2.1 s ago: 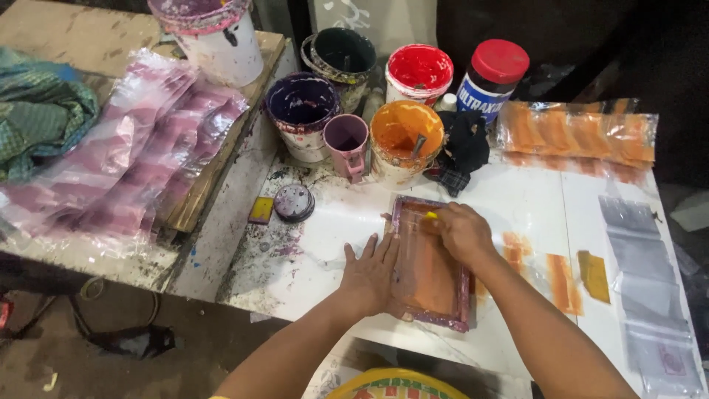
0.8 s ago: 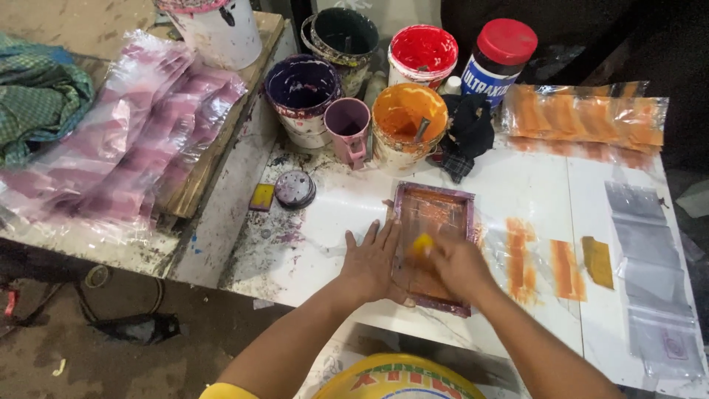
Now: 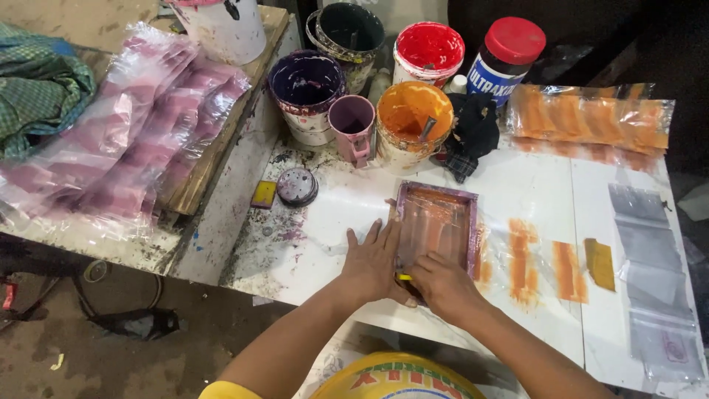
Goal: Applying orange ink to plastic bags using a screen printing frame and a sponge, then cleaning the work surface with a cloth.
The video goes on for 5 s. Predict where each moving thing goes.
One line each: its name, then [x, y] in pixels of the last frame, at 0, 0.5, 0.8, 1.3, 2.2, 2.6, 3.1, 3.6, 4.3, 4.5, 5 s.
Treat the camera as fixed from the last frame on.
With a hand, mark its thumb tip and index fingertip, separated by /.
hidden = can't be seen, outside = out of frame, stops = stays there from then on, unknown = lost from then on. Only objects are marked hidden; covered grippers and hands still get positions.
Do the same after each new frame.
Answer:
yellow sponge squeegee: [407, 278] [449, 216] [431, 210] [422, 287] [428, 261] [430, 267] [435, 209] [433, 211] [414, 290] stops
left hand: [411, 301]/[399, 227] [415, 300]/[401, 225] [417, 298]/[402, 225] [415, 304]/[401, 225] [415, 300]/[401, 228] [414, 301]/[402, 228] [417, 298]/[401, 226] [413, 297]/[401, 226] [412, 307]/[399, 225] [410, 307]/[399, 227] [388, 266]/[366, 216]
right hand: [406, 281]/[416, 288] [454, 222]/[454, 215] [437, 216]/[437, 212] [434, 290]/[424, 284] [437, 267]/[437, 272] [433, 275]/[428, 268] [441, 211]/[443, 214] [434, 215]/[436, 211] [419, 292]/[422, 298] [419, 295]/[415, 294] [424, 294]/[416, 285]

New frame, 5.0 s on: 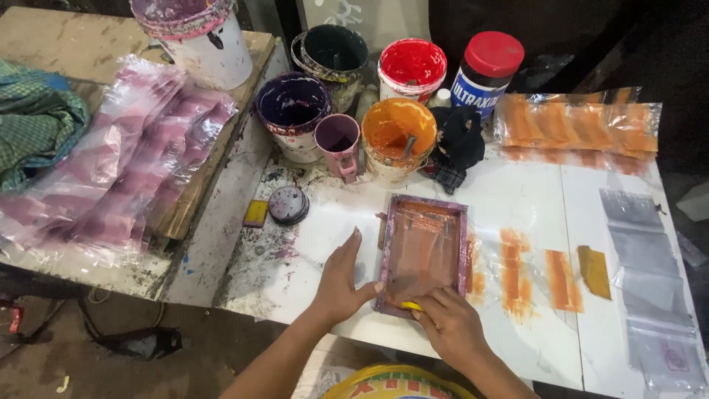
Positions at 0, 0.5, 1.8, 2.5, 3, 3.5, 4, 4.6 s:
purple-edged screen printing frame: [423, 258] [424, 258] [415, 267] [286, 244] stops
yellow sponge squeegee: [411, 306] [411, 309] [278, 289] stops
clear plastic bag strip with orange stripes: [512, 272] [512, 272] [498, 272] [488, 272] [488, 271] [494, 273] [491, 270] [497, 271]
left hand: [381, 283]/[358, 233] [387, 278]/[373, 242] [376, 251]/[368, 259] [248, 238]/[241, 241] [345, 245]/[332, 220] [402, 239]/[397, 229] [397, 237]/[394, 239] [416, 229]/[413, 235]
right hand: [419, 310]/[411, 301] [407, 319]/[408, 303] [560, 297]/[570, 290] [563, 288]/[567, 291] [576, 301]/[587, 283] [592, 301]/[595, 287] stops

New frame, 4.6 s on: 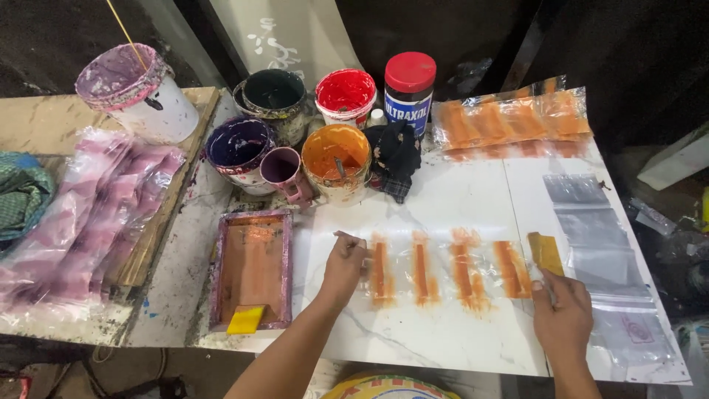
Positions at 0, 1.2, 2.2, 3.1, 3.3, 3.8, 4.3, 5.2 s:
clear plastic bag strip with orange stripes: [446, 270] [445, 275] [443, 274] [474, 252] [479, 248] [485, 249] [494, 252] [517, 122]
left hand: [364, 242]/[363, 249] [363, 263]/[362, 258] [361, 267]/[362, 263] [393, 236]/[393, 242] [399, 229]/[399, 237] [402, 229]/[399, 228] [413, 227]/[421, 229] [462, 129]/[458, 113]
right hand: [541, 286]/[542, 271] [528, 252]/[529, 247] [522, 256]/[521, 256] [574, 252]/[577, 252] [584, 254]/[578, 249] [588, 263]/[581, 254] [601, 265]/[590, 256] [600, 115]/[597, 107]

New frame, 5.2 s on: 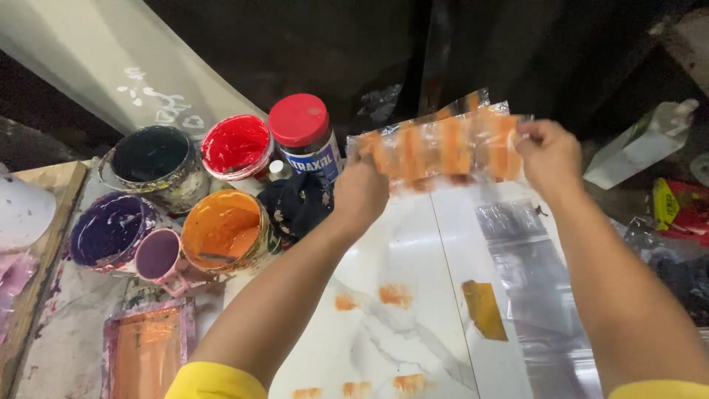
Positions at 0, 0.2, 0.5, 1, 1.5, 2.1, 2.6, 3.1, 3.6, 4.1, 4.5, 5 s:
black floral cloth: [299, 204] [299, 204] [299, 204] [299, 204] [299, 204] [304, 210] outside outside [372, 398] [362, 396] [356, 396] [409, 381]
left hand: [371, 177]/[368, 155] [388, 171]/[366, 136] [391, 189]/[374, 157] [303, 368]/[287, 340] [271, 390]/[260, 364] [269, 398]/[257, 374] outside/[331, 331] outside [250, 391]/[250, 377] outside/[265, 365] outside/[324, 383] outside/[384, 373]
right hand: [521, 140]/[519, 130] [488, 138]/[508, 106] [526, 186]/[539, 154] [571, 378]/[580, 360] [406, 378]/[403, 355] [318, 235]/[319, 216] [389, 386]/[413, 386] outside [461, 369]/[465, 360] [456, 385]/[459, 362] outside/[378, 384] outside/[457, 367]

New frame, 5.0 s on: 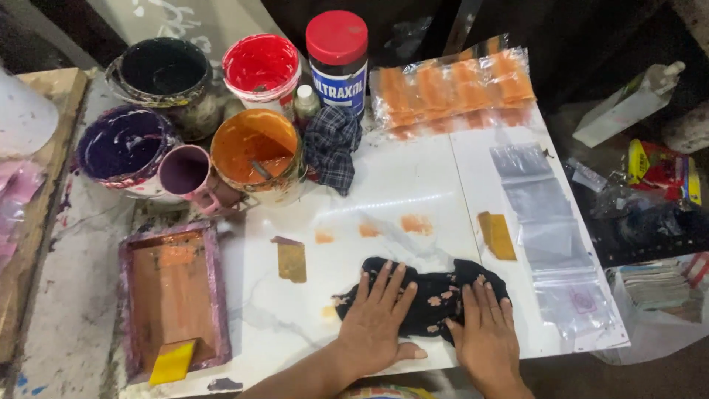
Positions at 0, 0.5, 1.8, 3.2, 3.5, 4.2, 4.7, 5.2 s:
black floral cloth: [427, 299] [425, 262] [359, 333] [416, 314] [420, 306] [403, 305] [376, 233] [385, 298]
left hand: [428, 352]/[415, 284] [440, 326]/[422, 261] [367, 385]/[338, 313] [433, 387]/[412, 303] [433, 363]/[414, 290] [418, 362]/[396, 292] [402, 290]/[366, 233] [404, 361]/[375, 291]
right hand: [450, 321]/[467, 288] [442, 278]/[448, 240] [370, 351]/[378, 304] [422, 320]/[439, 281] [430, 308]/[445, 271] [413, 312]/[427, 275] [373, 234]/[386, 195] [388, 300]/[398, 258]

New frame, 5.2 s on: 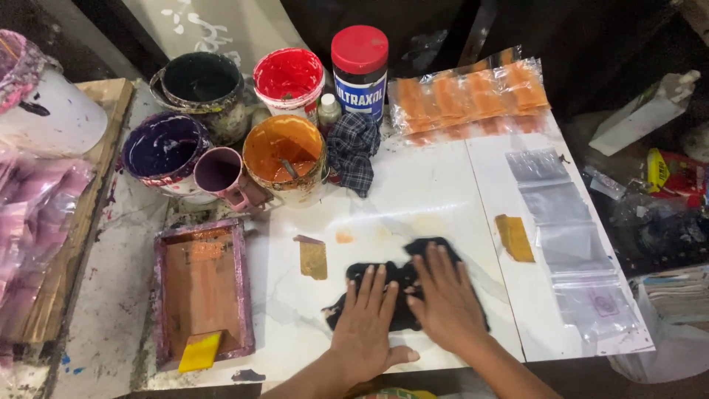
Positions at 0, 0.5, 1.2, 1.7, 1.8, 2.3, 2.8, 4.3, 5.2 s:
black floral cloth: [403, 293] [380, 237] [363, 254] [368, 303] [381, 294] [348, 272] [422, 245] [387, 317] [436, 224]
left hand: [423, 354]/[395, 283] [406, 288]/[372, 234] [393, 351]/[365, 294] [380, 398]/[371, 332] [386, 391]/[377, 323] [356, 348]/[345, 313] [429, 348]/[417, 283] [375, 342]/[360, 290] [436, 258]/[415, 215]
right hand: [406, 296]/[416, 256] [371, 229]/[385, 199] [357, 248]/[362, 213] [378, 306]/[354, 287] [392, 290]/[368, 271] [333, 269]/[330, 235] [423, 227]/[441, 198] [386, 329]/[395, 285] [446, 236]/[461, 208]

